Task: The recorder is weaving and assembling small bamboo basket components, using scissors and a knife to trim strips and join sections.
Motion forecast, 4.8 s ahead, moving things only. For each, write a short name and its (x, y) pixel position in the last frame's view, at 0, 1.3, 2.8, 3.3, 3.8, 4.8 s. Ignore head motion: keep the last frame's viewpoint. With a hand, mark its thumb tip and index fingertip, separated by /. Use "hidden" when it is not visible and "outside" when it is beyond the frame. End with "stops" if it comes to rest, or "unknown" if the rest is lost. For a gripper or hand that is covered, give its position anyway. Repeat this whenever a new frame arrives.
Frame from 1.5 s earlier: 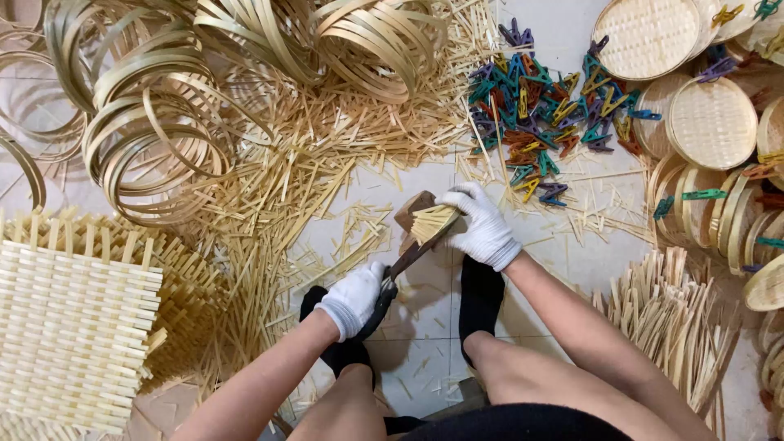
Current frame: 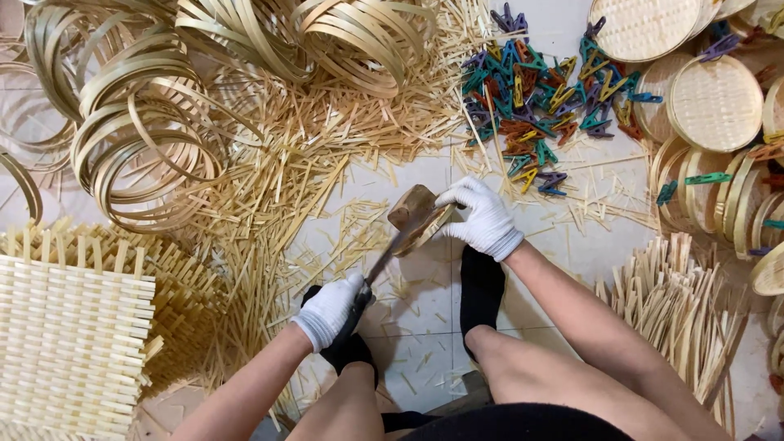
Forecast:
black scissors: (366, 284) (336, 301) (300, 300) stops
round wooden mold with block handle: (415, 212) (423, 202) outside outside outside (407, 300)
small round woven bamboo tray: (430, 227) (429, 213) outside outside outside (409, 306)
left hand: (364, 300)/(358, 292) (336, 326)/(335, 311) unknown

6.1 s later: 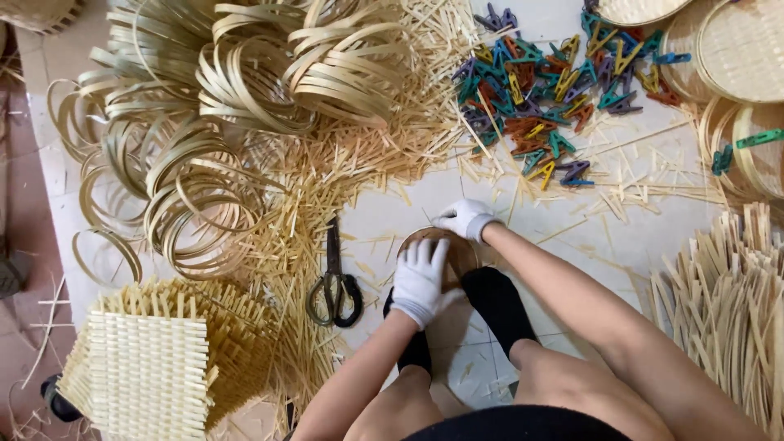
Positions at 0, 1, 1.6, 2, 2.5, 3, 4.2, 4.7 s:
round wooden mold with block handle: (437, 255) (437, 254) (307, 256) (307, 264) stops
left hand: (454, 278)/(437, 235) (451, 280)/(450, 243) (333, 249)/(304, 225) (401, 251)/(398, 247) (402, 235)/(401, 229) (409, 232)/(408, 226) (405, 229)/(401, 227) (402, 245)/(398, 239)
right hand: (434, 221)/(440, 217) (430, 218)/(431, 215) (430, 221)/(431, 218) (427, 223)/(429, 221) (449, 234)/(454, 228) (438, 223)/(438, 220) (422, 218)/(423, 216) (438, 223)/(442, 221)

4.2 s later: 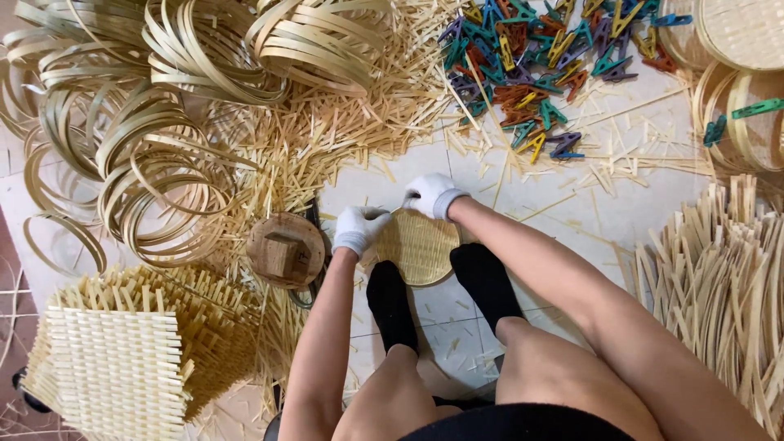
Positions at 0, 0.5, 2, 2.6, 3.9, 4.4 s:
small round woven bamboo tray: (416, 246) (415, 249) (425, 253) (437, 248) stops
long thin bamboo strip: hidden hidden hidden (746, 197) (524, 151) (423, 214)
left hand: (389, 217)/(384, 214) (386, 233)/(382, 227) (392, 240)/(388, 236) (400, 238)/(395, 233) (396, 243)/(392, 232) (400, 232)/(397, 228)
right hand: (406, 205)/(407, 202) (422, 210)/(427, 208) (723, 326)/(756, 319) (726, 254)/(731, 243) (436, 205)/(429, 202) (432, 217)/(434, 208)

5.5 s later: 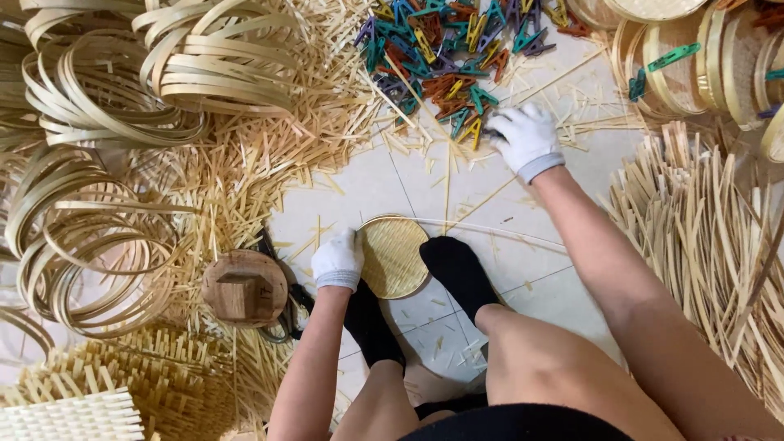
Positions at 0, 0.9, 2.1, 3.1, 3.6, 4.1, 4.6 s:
small round woven bamboo tray: (392, 257) (389, 256) (398, 237) (396, 255) (378, 250) (384, 253) (388, 245)
long thin bamboo strip: (472, 227) (372, 218) (366, 208) (376, 218) (362, 213) (372, 214) (376, 205)
purple clothespin: (492, 131) (379, 203) (365, 264) (379, 295) (415, 284) (419, 285) hidden
left hand: (360, 234)/(352, 241) (357, 230)/(350, 237) (364, 243)/(358, 239) (369, 229)/(365, 219) (343, 257)/(335, 261) (350, 230)/(344, 231) (357, 223)/(362, 212)
right hand: (492, 142)/(490, 123) (378, 220)/(369, 197) (380, 199)/(385, 196) (390, 217)/(390, 213) (387, 211)/(391, 203) (391, 216)/(393, 206) (381, 205)/(389, 200)

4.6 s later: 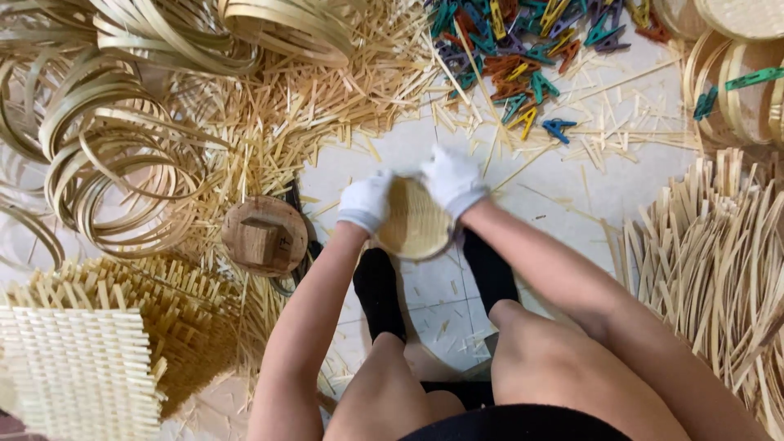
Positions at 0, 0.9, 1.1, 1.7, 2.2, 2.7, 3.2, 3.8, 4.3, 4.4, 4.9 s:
small round woven bamboo tray: (415, 218) (418, 230) (418, 228) (418, 235) (415, 231) (418, 233) (417, 236) (416, 233) (411, 175) (411, 173) (413, 184)
long thin bamboo strip: (410, 175) (417, 186) (415, 186) (414, 195) (397, 196) (402, 195) (406, 196) (404, 196) hidden hidden hidden
purple clothespin: hidden hidden hidden hidden hidden hidden hidden (414, 200) (455, 150) (457, 149) (464, 165)
left hand: (387, 191)/(393, 180) (402, 195)/(405, 185) (391, 202)/(395, 192) (386, 215)/(378, 208) (386, 213)/(379, 207) (378, 211)/(378, 208) (382, 210)/(380, 211) (394, 204)/(399, 196) (366, 198)/(368, 182) (368, 205)/(372, 190) (364, 202)/(369, 190)
right hand: (418, 176)/(426, 172) (425, 190)/(426, 181) (421, 188)/(431, 170) (427, 210)/(437, 190) (412, 195)/(413, 190) (417, 191)/(420, 191) (419, 204)/(424, 195) (420, 199)/(416, 193) (449, 158)/(444, 148) (449, 159)/(448, 148) (453, 174)/(451, 164)

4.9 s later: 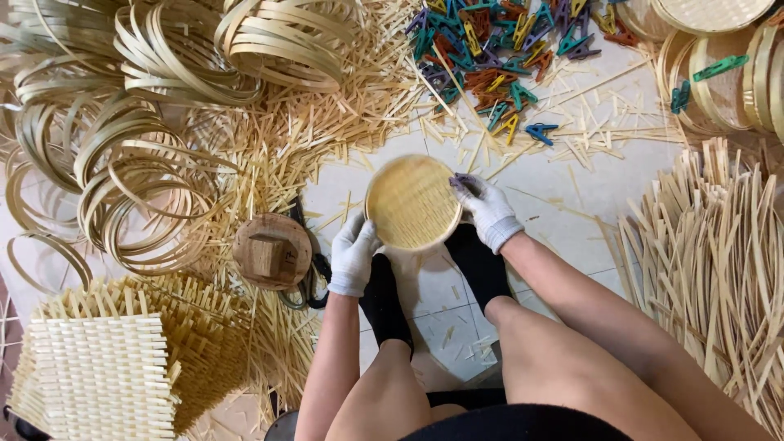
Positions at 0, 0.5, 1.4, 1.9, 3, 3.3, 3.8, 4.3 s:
small round woven bamboo tray: (413, 202) (412, 215) (413, 222) (409, 228) outside hidden hidden hidden
purple clothespin: (462, 183) (457, 193) (465, 253) (453, 263) outside hidden hidden hidden
square woven bamboo mat: (100, 376) (100, 376) (100, 376) (100, 376) hidden hidden (73, 405) (55, 304)
left hand: (370, 222)/(374, 210) (360, 211)/(367, 197) (362, 230)/(373, 209) (360, 243)/(364, 225) (354, 249)/(355, 236) (301, 276)/(299, 260) (160, 338)/(87, 359) (176, 357)/(174, 332)
right hand: (454, 192)/(453, 182) (453, 201)/(450, 190) (449, 183)/(438, 180) (450, 199)/(443, 188) outside (439, 204)/(428, 211) (437, 280)/(432, 284) (415, 269)/(400, 262)

